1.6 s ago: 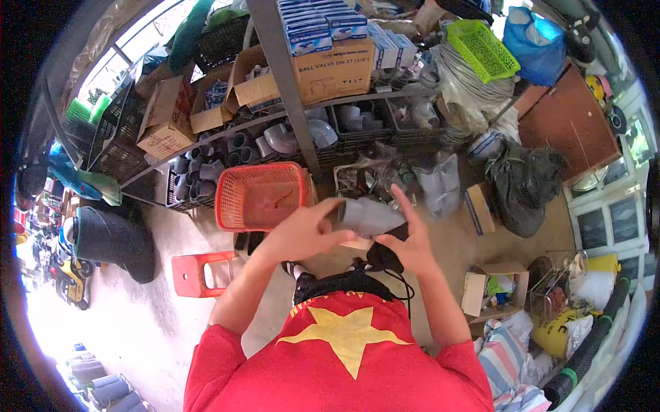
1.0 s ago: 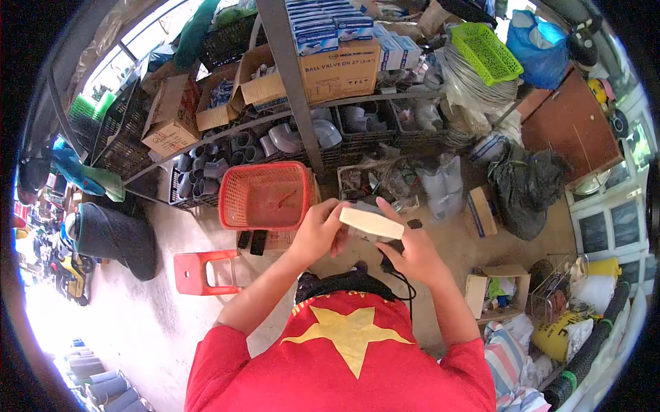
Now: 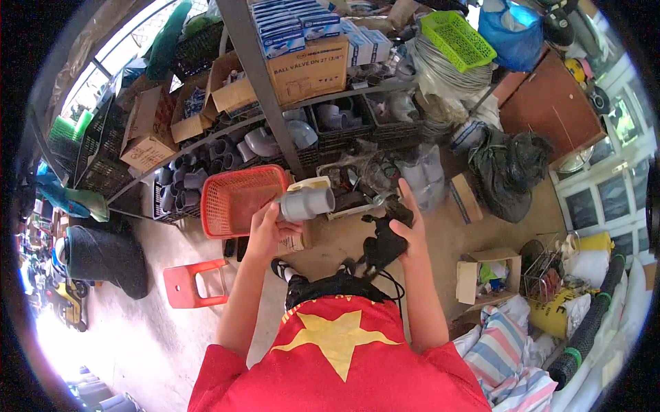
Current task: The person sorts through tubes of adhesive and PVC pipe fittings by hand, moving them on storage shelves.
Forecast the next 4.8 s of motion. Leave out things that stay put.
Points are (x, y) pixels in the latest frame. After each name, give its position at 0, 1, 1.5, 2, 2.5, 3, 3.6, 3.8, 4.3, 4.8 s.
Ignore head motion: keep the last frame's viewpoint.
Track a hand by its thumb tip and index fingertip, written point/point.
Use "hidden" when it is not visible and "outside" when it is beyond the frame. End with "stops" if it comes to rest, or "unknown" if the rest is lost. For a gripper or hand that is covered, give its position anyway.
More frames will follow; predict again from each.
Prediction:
gray PVC ball valve with cream handle: (306, 202) (291, 222) (282, 228) (292, 221) (292, 220) (294, 221) (293, 221) (297, 222) (314, 217) (326, 255)
black cloth rag: (385, 243) (388, 222) (339, 212) (349, 212) (361, 219) (344, 211) (335, 215) (317, 228) (333, 246) (352, 272)
left hand: (274, 201)/(291, 203) (258, 222)/(282, 217) (260, 219)/(280, 217) (263, 215)/(285, 210) (263, 213)/(285, 211) (265, 214)/(285, 211) (264, 215)/(286, 213) (266, 214)/(287, 213) (296, 219)/(301, 212) (321, 277)/(321, 226)
right hand: (390, 225)/(402, 182) (382, 206)/(384, 200) (366, 209)/(368, 204) (374, 207)/(373, 203) (368, 195)/(363, 192) (363, 193)/(363, 184) (346, 213)/(347, 191) (323, 240)/(320, 206) (325, 237)/(336, 176) (348, 259)/(339, 190)

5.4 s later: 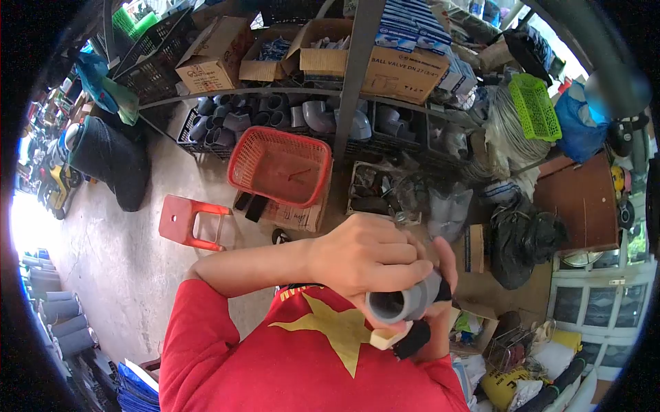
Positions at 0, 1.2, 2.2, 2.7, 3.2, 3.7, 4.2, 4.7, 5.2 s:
gray PVC ball valve with cream handle: (404, 301) (396, 234) (381, 237) (376, 245) (381, 235) (377, 240) (372, 238) (362, 224) (342, 215)
black cloth rag: (417, 332) (392, 276) (398, 277) (385, 296) (394, 274) (390, 273) (386, 274) (404, 257) (417, 246)
left hand: (400, 321)/(424, 267) (376, 207)/(376, 210) (380, 237)/(370, 218) (365, 247)/(370, 219) (366, 232)/(362, 224) (372, 241)/(362, 223) (368, 241)/(364, 219) (342, 198)/(345, 209) (320, 194)/(334, 209)
right hand: (415, 320)/(429, 231) (390, 255)/(443, 217) (383, 265)/(395, 223) (382, 266)/(381, 234) (386, 255)/(408, 216) (379, 259)/(411, 217) (382, 258)/(391, 216) (394, 251)/(416, 207) (427, 246)/(425, 214)

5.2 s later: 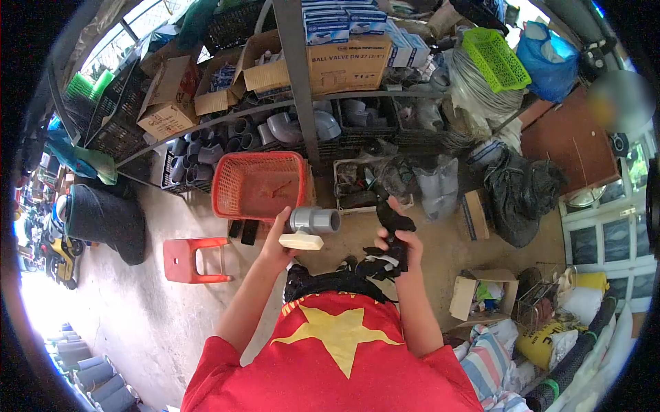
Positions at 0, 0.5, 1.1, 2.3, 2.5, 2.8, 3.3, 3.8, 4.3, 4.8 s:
gray PVC ball valve with cream handle: (311, 222) (317, 224) (320, 231) (325, 233) (326, 236) (326, 233) (329, 225) (328, 220) (333, 211) (328, 211)
black cloth rag: (391, 236) (374, 228) (384, 229) (372, 237) (361, 229) (364, 212) (363, 221) (378, 198) (369, 194) (338, 213)
left hand: (284, 208)/(303, 218) (289, 212)/(302, 220) (296, 217)/(306, 222) (330, 243)/(316, 222) (335, 243)/(324, 220) (337, 242)/(326, 220) (337, 237)/(327, 215) (337, 231)/(328, 209) (339, 223)/(330, 199) (332, 220)/(328, 195)
right hand: (399, 234)/(392, 201) (378, 228)/(380, 222) (401, 215)/(401, 220) (398, 214)/(395, 212) (384, 212)/(379, 202) (382, 217)/(378, 202) (377, 205)/(381, 203) (390, 198)/(395, 191) (394, 192)/(395, 180) (346, 218)/(342, 195)

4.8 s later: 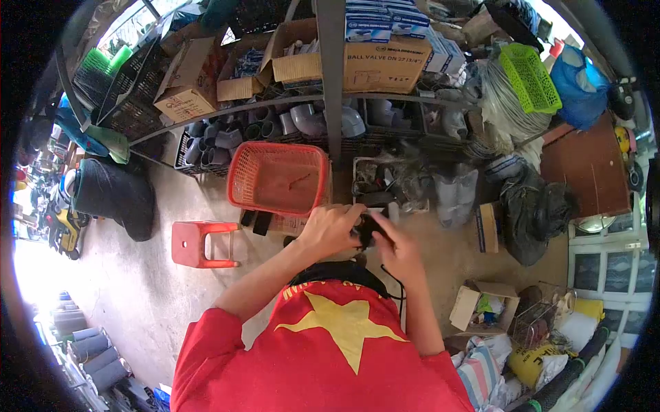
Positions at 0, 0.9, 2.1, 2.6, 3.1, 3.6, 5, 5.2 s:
gray PVC ball valve with cream handle: (357, 227) (349, 201) (315, 199) (291, 211) (299, 206) (312, 199) (299, 203) (294, 203)
black cloth rag: (368, 231) (357, 234) (331, 248) (327, 255) (316, 249) (315, 243) (306, 252) (304, 248)
left hand: (360, 236)/(359, 210) (338, 230)/(334, 183) (299, 173)/(301, 177) (267, 203)/(284, 190) (271, 183)/(279, 173) (285, 185)/(289, 183) (276, 201)/(277, 181) (272, 193)/(266, 184)
right hand: (376, 236)/(374, 213) (362, 213)/(379, 183) (315, 229)/(323, 173) (314, 213)/(305, 187) (297, 236)/(328, 170) (313, 229)/(335, 176) (298, 232)/(329, 169) (291, 228)/(329, 168)

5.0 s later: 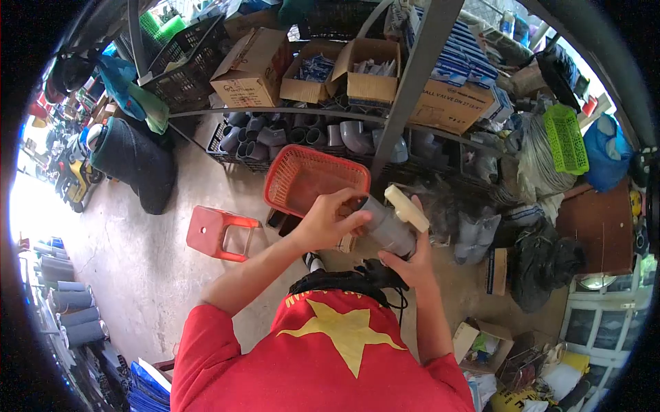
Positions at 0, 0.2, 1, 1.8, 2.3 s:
gray PVC ball valve with cream handle: (388, 226) (382, 224) (305, 187) (265, 177) (250, 166)
black cloth rag: (384, 272) (383, 268) (372, 232) (334, 195) (326, 198)
left hand: (369, 220)/(367, 200) (364, 212)/(352, 200) (300, 199)/(286, 172) (268, 200)/(260, 168) (254, 188)/(245, 157)
right hand: (383, 253)/(416, 200) (380, 248)/(415, 199) (397, 207)/(386, 190) (345, 186)/(355, 175) (332, 184)/(340, 196)

